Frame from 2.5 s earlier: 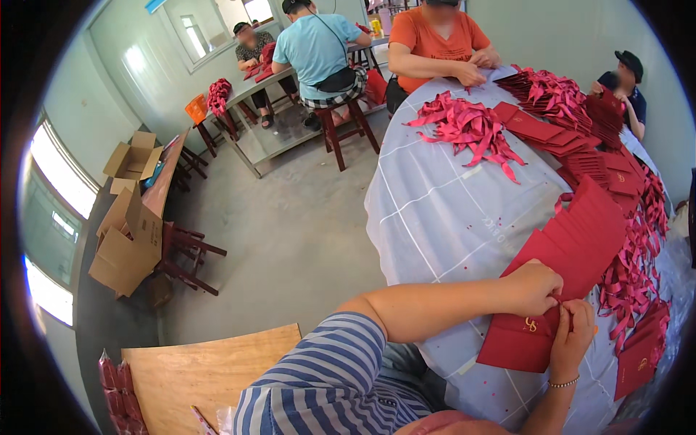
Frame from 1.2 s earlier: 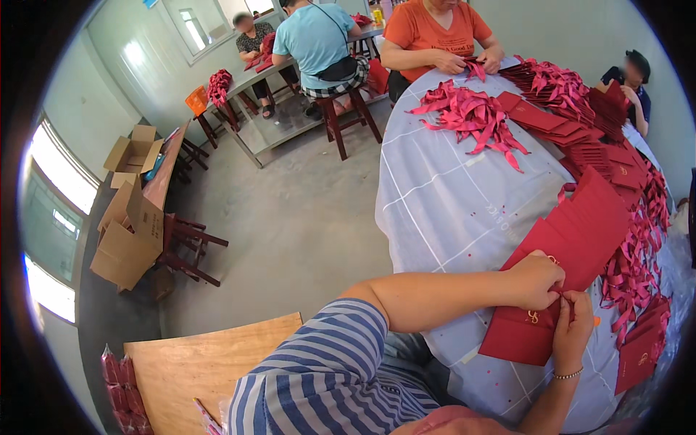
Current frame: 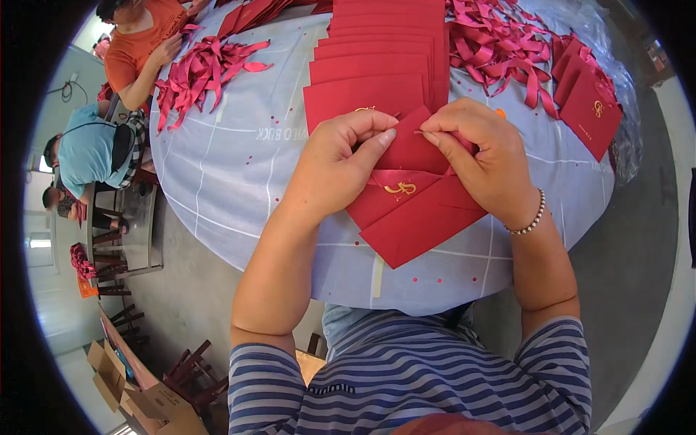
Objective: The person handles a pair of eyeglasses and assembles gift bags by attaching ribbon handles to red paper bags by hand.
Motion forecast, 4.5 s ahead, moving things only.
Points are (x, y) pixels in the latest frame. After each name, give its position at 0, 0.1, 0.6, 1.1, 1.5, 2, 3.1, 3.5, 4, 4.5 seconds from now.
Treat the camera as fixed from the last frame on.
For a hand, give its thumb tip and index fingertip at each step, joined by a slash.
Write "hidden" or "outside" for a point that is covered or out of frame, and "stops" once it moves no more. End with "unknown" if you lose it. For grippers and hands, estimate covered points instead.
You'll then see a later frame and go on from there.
red paper gift bag with gold logo: (416, 201) (414, 201) (406, 205) (405, 214) (399, 217) (399, 219) (408, 202) (405, 203) (402, 209) (407, 219)
pink satin ribbon: (394, 179) (390, 182) (393, 178) (403, 180) (402, 184) (401, 185) (404, 174) (401, 178) (399, 185) (405, 192)
left hand: (389, 137)/(398, 130) (389, 137)/(398, 130) (390, 144)/(393, 129) (396, 150)/(393, 135) (393, 154)/(391, 142) (392, 154)/(395, 147) (381, 143)/(389, 134) (380, 139)/(391, 141) (386, 143)/(389, 141) (392, 164)/(396, 145)
right hand: (435, 138)/(433, 129) (430, 142)/(428, 135) (424, 142)/(423, 138) (419, 152)/(416, 145) (416, 161)/(413, 149) (411, 170)/(409, 155) (433, 137)/(434, 126) (426, 144)/(429, 137) (417, 149)/(421, 146) (417, 161)/(420, 152)

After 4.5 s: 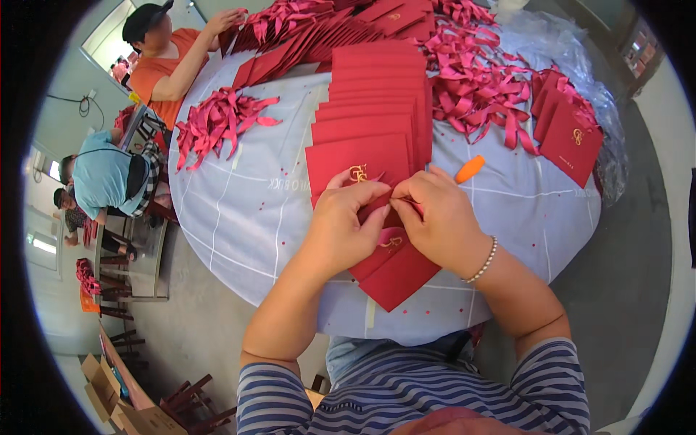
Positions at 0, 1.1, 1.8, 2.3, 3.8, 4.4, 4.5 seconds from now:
red paper gift bag with gold logo: (396, 256) (410, 240) (403, 249) (390, 239) (426, 207) (385, 206) (383, 207)
pink satin ribbon: (394, 233) (436, 235) (429, 247) (403, 210) (449, 132) (314, 170) (313, 171)
left hand: (382, 209)/(386, 193) (397, 210)/(392, 207) (390, 239)/(397, 232) (368, 216)/(377, 205) (411, 278)/(408, 240) (334, 185)/(338, 182) (334, 184)/(339, 181)
right hand: (404, 206)/(405, 198) (435, 189)/(437, 181) (412, 209)/(417, 204) (423, 114)/(415, 135) (497, 142)/(488, 112) (417, 185)/(431, 139) (411, 189)/(425, 138)

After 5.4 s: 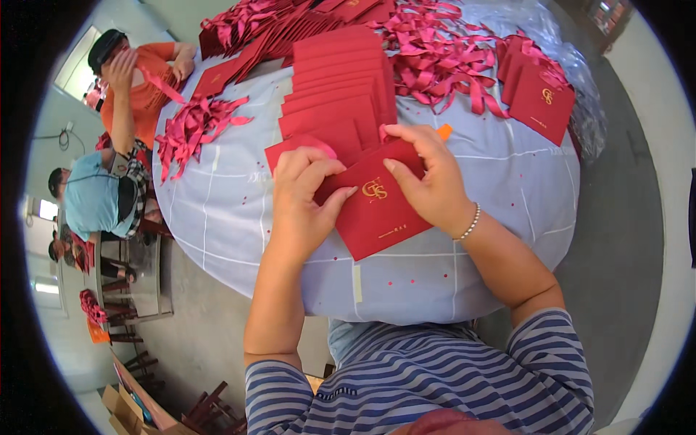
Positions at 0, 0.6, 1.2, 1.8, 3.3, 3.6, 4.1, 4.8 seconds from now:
red paper gift bag with gold logo: (378, 200) (390, 206) (393, 204) (384, 214) (377, 212) (382, 211) (390, 208) (402, 216)
pink satin ribbon: hidden hidden (459, 100) (421, 132) (408, 156) (412, 148) (373, 185) (380, 186)
left hand: (349, 190)/(340, 169) (352, 191)/(343, 178) (354, 188)/(346, 174) (349, 191)/(349, 170) (352, 194)/(350, 176) (354, 191)/(349, 173) (360, 196)/(358, 174) (358, 201)/(357, 181)
right hand: (391, 166)/(391, 131) (411, 142)/(412, 123) (451, 110)/(448, 105) (369, 186)/(371, 178) (367, 186)/(368, 184) (371, 190)/(372, 182) (366, 162)/(370, 156) (352, 145)/(356, 144)

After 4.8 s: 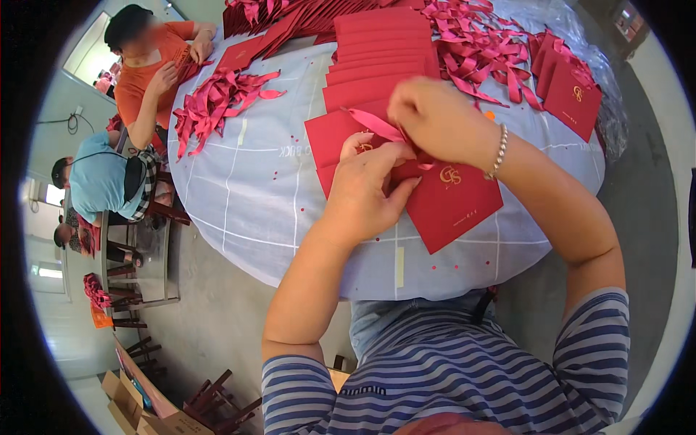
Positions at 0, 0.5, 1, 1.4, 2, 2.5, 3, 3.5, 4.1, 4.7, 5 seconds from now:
red paper gift bag with gold logo: (452, 196) (423, 188) (423, 188) (419, 191) (421, 195) (424, 192) (417, 196) (417, 193) (420, 200) stops
pink satin ribbon: (377, 125) (351, 120) (435, 114) (427, 116) (426, 118) (430, 119) (422, 124) stops
pink satin ribbon: (426, 165) (438, 156) (447, 145) (462, 162) (436, 182) (439, 179) (450, 159) (448, 146) (430, 190) (430, 166) (437, 182)
left hand: (406, 179)/(408, 157) (379, 144)/(370, 142) (391, 133)/(388, 125) (410, 150)/(405, 141) (416, 157)/(407, 154) (417, 154)/(409, 151) (411, 154)/(399, 154) (407, 145)/(401, 153) (414, 159)/(407, 156) (413, 157)/(407, 151) (411, 157)/(405, 150)
right hand: (400, 121)/(403, 121) (485, 138)/(479, 122) (488, 130)/(481, 122) (532, 150)/(528, 136) (494, 140)/(491, 134) (467, 158)/(475, 189) (492, 135)/(482, 123) (514, 116)/(495, 93) (445, 160)/(439, 153) (439, 157)/(437, 151) (438, 157)/(440, 152)

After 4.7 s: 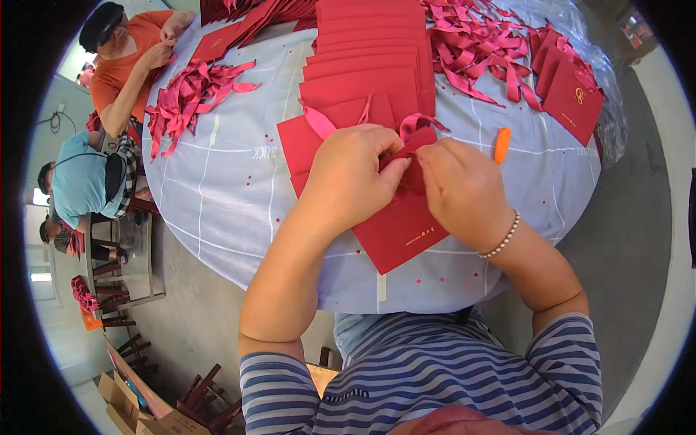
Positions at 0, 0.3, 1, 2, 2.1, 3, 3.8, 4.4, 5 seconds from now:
red paper gift bag with gold logo: (405, 212) (404, 211) (405, 217) (407, 213) (401, 215) (405, 218) (451, 259) (454, 263) (456, 236)
pink satin ribbon: (411, 124) (411, 124) (413, 126) (415, 122) (414, 120) (418, 125) (468, 184) (462, 173) (469, 154)
pink satin ribbon: (418, 174) (423, 191) (432, 164) (397, 198) (396, 204) (406, 191) (464, 253) (448, 225) (458, 194)
left hand: (399, 163)/(392, 155) (397, 163)/(391, 154) (400, 169)/(395, 158) (393, 155)/(391, 156) (393, 153)/(391, 155) (399, 158)/(397, 155) (437, 227)/(445, 215) (436, 205)/(433, 199) (426, 174)/(421, 173)
right hand: (429, 164)/(426, 158) (427, 162)/(429, 157) (420, 163)/(429, 159) (425, 142)/(441, 138) (424, 189)/(433, 176) (450, 178)/(454, 169) (393, 114)/(416, 148) (393, 107)/(433, 109) (477, 126)/(479, 130)

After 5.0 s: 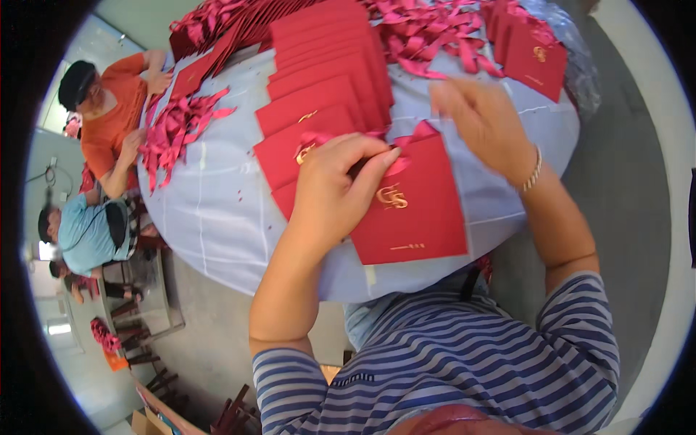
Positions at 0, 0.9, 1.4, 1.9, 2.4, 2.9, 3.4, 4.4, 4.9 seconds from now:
red paper gift bag with gold logo: (408, 202) (535, 68) stops
pink satin ribbon: (397, 163) (542, 34) stops
red paper gift bag with gold logo: (302, 161) (302, 161) (302, 161) (302, 161) (320, 163) (346, 160) (372, 167) (391, 168) (394, 171)
pink satin ribbon: hidden hidden hidden (453, 57) (420, 86) (413, 79) (400, 80) (403, 88) (401, 89)
left hand: (386, 157)/(381, 157) outside outside outside (299, 168)/(270, 131) (321, 165)/(300, 123) (345, 155)/(334, 117) (348, 159)/(348, 141) (349, 166)/(347, 145)
right hand: (421, 102)/(430, 107) (536, 103)/(535, 96) (473, 127)/(471, 120) (450, 77)/(449, 72) (453, 118)/(434, 104) (358, 136)/(359, 126) (368, 145)/(369, 136) (380, 139)/(369, 129) (375, 151)/(373, 142)

